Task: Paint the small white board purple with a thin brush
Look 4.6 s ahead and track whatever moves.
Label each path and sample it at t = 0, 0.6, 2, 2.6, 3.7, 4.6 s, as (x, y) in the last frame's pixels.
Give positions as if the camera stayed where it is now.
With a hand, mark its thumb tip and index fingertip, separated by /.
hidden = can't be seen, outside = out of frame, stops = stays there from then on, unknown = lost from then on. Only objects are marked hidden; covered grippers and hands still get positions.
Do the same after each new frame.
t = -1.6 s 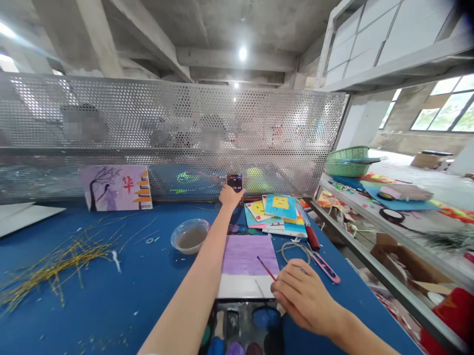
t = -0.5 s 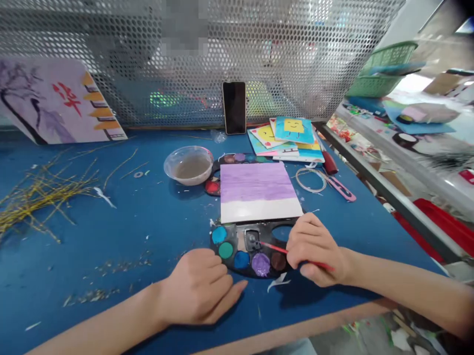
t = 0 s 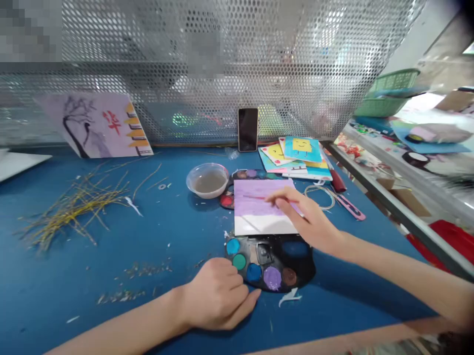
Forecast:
thin red paintbrush: (271, 199) (231, 173) (309, 266) stops
left hand: (257, 291)/(235, 305) (255, 302)/(232, 312) (258, 302)/(237, 320) stops
right hand: (278, 201)/(266, 203) (222, 167)/(220, 180) (317, 265)/(317, 279) (311, 262)/(314, 283) (319, 263)/(317, 279) (316, 262)/(317, 282)

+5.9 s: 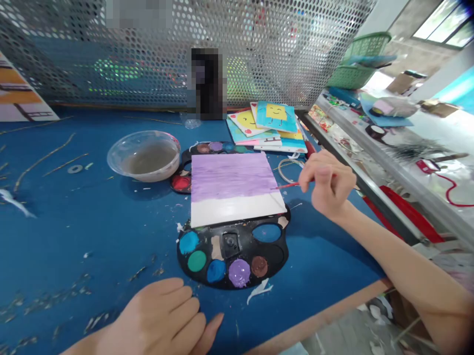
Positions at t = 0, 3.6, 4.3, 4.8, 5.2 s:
right hand: (324, 166)/(308, 192) (316, 163)/(310, 196) (310, 169)/(305, 198) (321, 167)/(313, 198) (322, 165)/(312, 198)

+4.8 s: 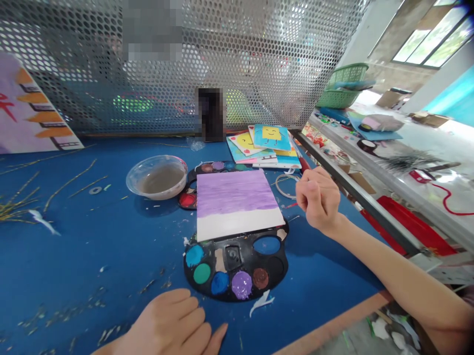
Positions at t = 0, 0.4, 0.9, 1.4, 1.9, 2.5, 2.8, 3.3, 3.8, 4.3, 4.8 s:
thin red paintbrush: (295, 204) (295, 201) (271, 207) (272, 205) (271, 203) (272, 204) (282, 200) (287, 197) (294, 195) (277, 195) (266, 204)
right hand: (309, 184)/(306, 211) (309, 182)/(305, 211) (288, 191)/(279, 214) (289, 186)/(280, 211) (281, 185)/(275, 207) (284, 184)/(279, 209) (292, 178)/(289, 205) (299, 172)/(297, 203) (302, 168)/(302, 200) (292, 179)/(286, 202) (275, 188)/(273, 208)

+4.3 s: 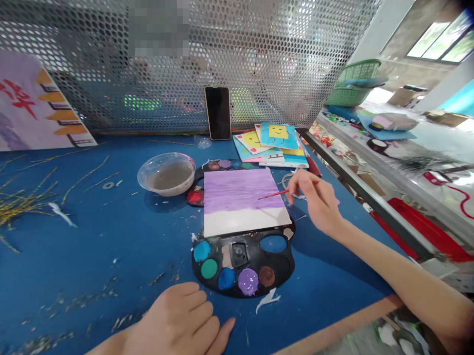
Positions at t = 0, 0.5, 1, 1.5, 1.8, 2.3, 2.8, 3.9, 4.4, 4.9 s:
thin red paintbrush: (284, 192) (274, 201) (271, 203) (274, 201) (274, 200) (276, 202) (281, 242) (270, 205) (262, 207) (263, 206)
left hand: (229, 316)/(208, 345) (229, 318)/(206, 348) (229, 318)/(205, 349) (230, 316)/(207, 345) (229, 318)/(206, 347) (229, 320)/(206, 347) (226, 312)/(208, 339) (209, 258)/(219, 234) (210, 260)/(220, 241) (210, 260)/(220, 241)
right hand: (301, 176)/(294, 200) (283, 186)/(280, 206) (283, 186)/(279, 209) (286, 186)/(281, 208) (287, 186)/(282, 208) (286, 186)/(282, 209) (288, 212)/(292, 251) (287, 202)/(275, 219) (275, 199)/(264, 213) (276, 196)/(268, 214)

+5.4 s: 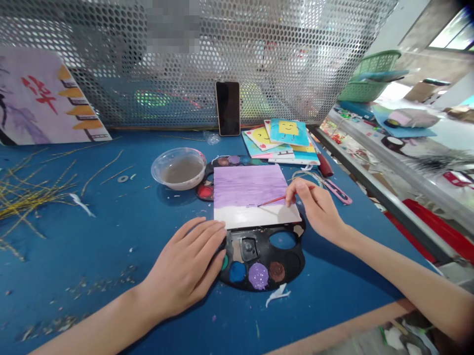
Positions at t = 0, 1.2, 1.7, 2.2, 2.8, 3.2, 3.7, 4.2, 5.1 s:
thin red paintbrush: (284, 197) (292, 198) (300, 192) (289, 200) (277, 257) (272, 207) (268, 200) (268, 200) (286, 195)
right hand: (296, 185)/(285, 206) (310, 181)/(299, 204) (317, 173)/(307, 199) (311, 167)/(300, 202) (283, 235)/(288, 263) (289, 200)/(277, 220) (277, 188)/(271, 208) (279, 188)/(272, 208) (292, 179)/(289, 203)

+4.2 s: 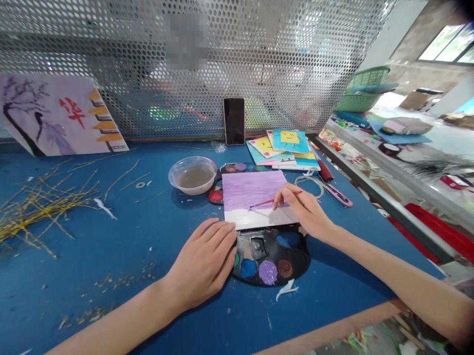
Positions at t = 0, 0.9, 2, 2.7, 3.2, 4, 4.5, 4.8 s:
thin red paintbrush: (276, 200) (291, 196) (278, 197) (266, 203) (290, 243) (284, 248) stops
right hand: (285, 189)/(279, 208) (296, 181)/(294, 203) (289, 187)/(280, 203) (276, 192)/(270, 208) (292, 208)/(299, 245) (282, 223)/(290, 259) (287, 223)/(290, 258) (288, 222)/(293, 257)

